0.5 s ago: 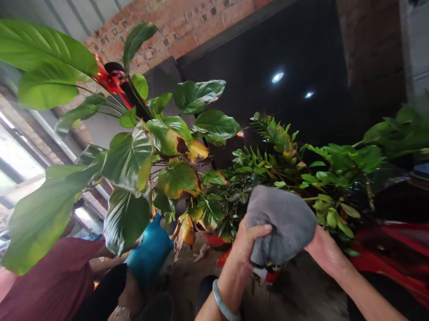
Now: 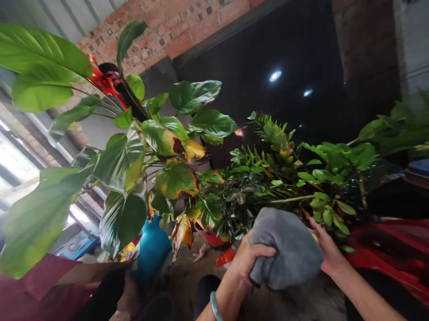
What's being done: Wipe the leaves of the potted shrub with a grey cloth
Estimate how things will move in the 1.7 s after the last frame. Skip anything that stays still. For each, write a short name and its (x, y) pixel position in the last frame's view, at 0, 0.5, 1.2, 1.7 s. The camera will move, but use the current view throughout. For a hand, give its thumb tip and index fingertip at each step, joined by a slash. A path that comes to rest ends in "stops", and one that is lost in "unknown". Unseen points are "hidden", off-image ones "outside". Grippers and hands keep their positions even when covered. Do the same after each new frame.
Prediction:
grey cloth: (284, 248) (277, 227) (266, 199) (299, 226)
right hand: (303, 220)/(295, 222) (304, 221)/(295, 225) (304, 221)/(292, 219) (306, 221)/(290, 230)

